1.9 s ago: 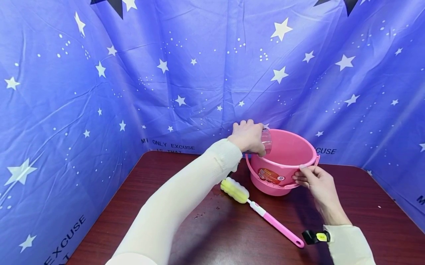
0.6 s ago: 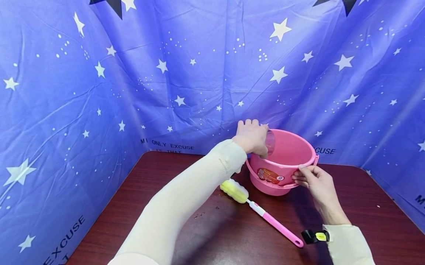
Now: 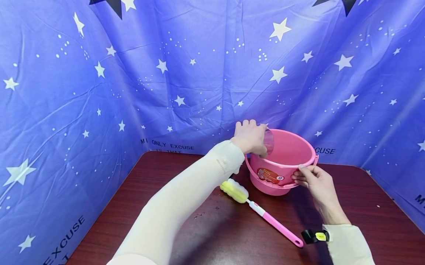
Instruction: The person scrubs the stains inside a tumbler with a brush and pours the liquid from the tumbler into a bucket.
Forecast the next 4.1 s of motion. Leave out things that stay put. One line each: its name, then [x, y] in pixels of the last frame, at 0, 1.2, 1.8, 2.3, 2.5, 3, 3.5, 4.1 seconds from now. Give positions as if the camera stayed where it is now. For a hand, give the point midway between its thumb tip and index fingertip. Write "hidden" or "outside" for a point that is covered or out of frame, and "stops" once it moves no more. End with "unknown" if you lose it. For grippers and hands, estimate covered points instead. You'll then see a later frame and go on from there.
clear glass tumbler: [263, 141] [257, 141] [256, 142] [255, 142] [254, 142] [252, 143] [250, 144] [249, 144]
left hand: [271, 142] [267, 142] [265, 142] [264, 143] [264, 143] [262, 142] [260, 142] [258, 142]

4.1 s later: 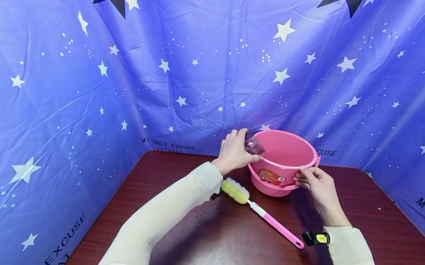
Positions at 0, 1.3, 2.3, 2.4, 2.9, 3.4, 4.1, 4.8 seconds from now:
clear glass tumbler: [251, 146] [245, 145] [236, 153] [236, 153] [232, 157] [226, 160] [219, 164] [213, 166]
left hand: [260, 144] [252, 145] [243, 155] [242, 156] [238, 159] [233, 162] [225, 164] [219, 166]

